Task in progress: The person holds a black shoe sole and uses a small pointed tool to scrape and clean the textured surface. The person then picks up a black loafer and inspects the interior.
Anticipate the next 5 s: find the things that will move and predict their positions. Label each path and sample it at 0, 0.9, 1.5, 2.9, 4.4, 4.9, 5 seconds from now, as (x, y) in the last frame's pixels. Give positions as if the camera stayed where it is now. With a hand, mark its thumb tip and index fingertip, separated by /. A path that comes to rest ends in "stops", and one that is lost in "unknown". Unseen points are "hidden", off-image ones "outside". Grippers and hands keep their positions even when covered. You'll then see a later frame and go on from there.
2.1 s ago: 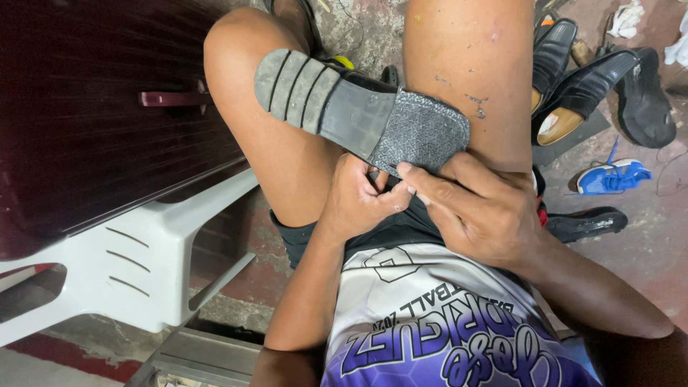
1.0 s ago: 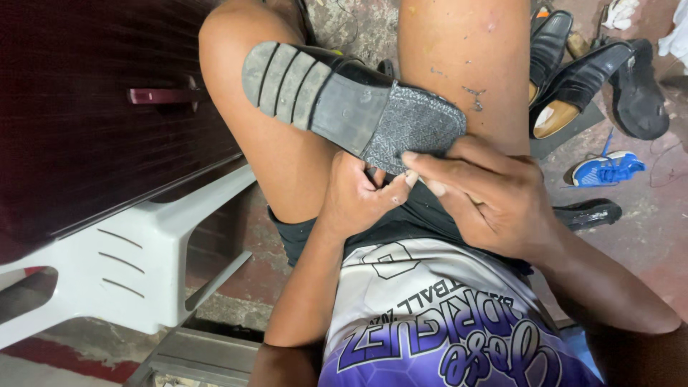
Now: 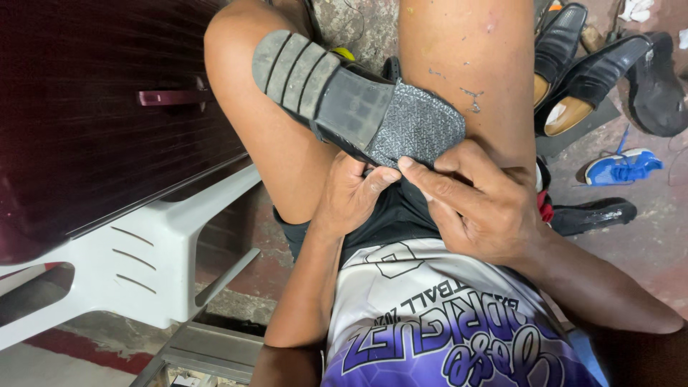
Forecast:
black strapped loafer with textured sole: (359, 104) (368, 104) (365, 108) (332, 120) (360, 113) stops
small wooden-handled blade tool: hidden hidden hidden (530, 107) outside (403, 81) (396, 82)
left hand: (396, 169)/(395, 155) (394, 162)/(406, 145) (394, 166)/(405, 141) (358, 171)/(370, 132) (361, 66)/(365, 47) (322, 55)/(306, 17) (317, 58)/(300, 19)
right hand: (437, 189)/(405, 163) (419, 181)/(391, 153) (443, 186)/(420, 160) (521, 125)/(513, 104) (478, 1)/outside (390, 85)/(372, 54) (384, 86)/(366, 55)

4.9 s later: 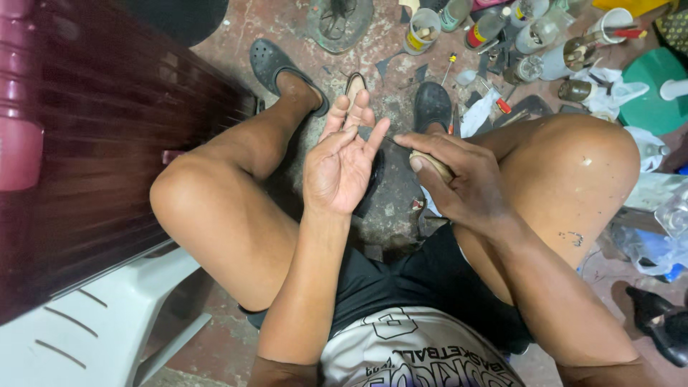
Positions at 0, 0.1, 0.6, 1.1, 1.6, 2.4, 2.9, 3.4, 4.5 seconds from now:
small wooden-handled blade tool: (426, 160) (420, 160) (397, 163) (391, 158) (396, 164) (574, 142) hidden hidden hidden
left hand: (352, 129)/(345, 99) (349, 131)/(341, 100) (343, 134)/(337, 103) (342, 127)/(338, 106) (343, 133)/(340, 111) (341, 164)/(304, 123) (339, 167)/(314, 138) (312, 200)/(286, 173) (341, 136)/(313, 104)
right hand: (415, 162)/(404, 137) (409, 161)/(398, 137) (387, 166)/(376, 143) (387, 161)/(373, 140) (379, 163)/(368, 144) (564, 142)/(574, 125) unknown

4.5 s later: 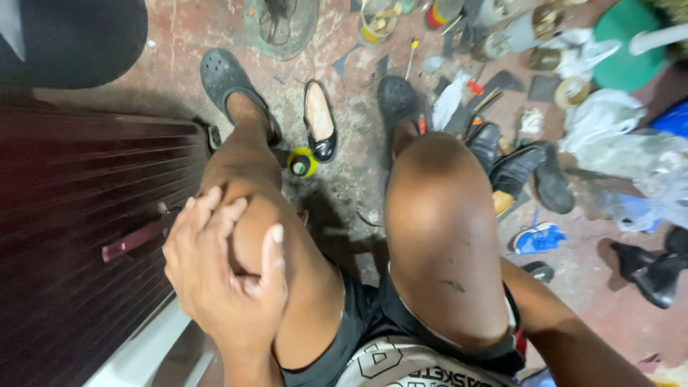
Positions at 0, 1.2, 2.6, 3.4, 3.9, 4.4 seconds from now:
black strapped loafer with textured sole: hidden (462, 112) (460, 119) (451, 120) (463, 115) (473, 112)
left hand: (278, 227)/(240, 204) (427, 192)/(423, 149) (444, 181)/(439, 159) (431, 168)/(423, 160) (441, 175)/(437, 159) (449, 177)/(443, 155)
right hand: (405, 158)/(406, 147) (534, 135)/(502, 86) (484, 139)/(454, 120) (488, 146)/(452, 119) (496, 142)/(466, 115) (507, 136)/(478, 108)

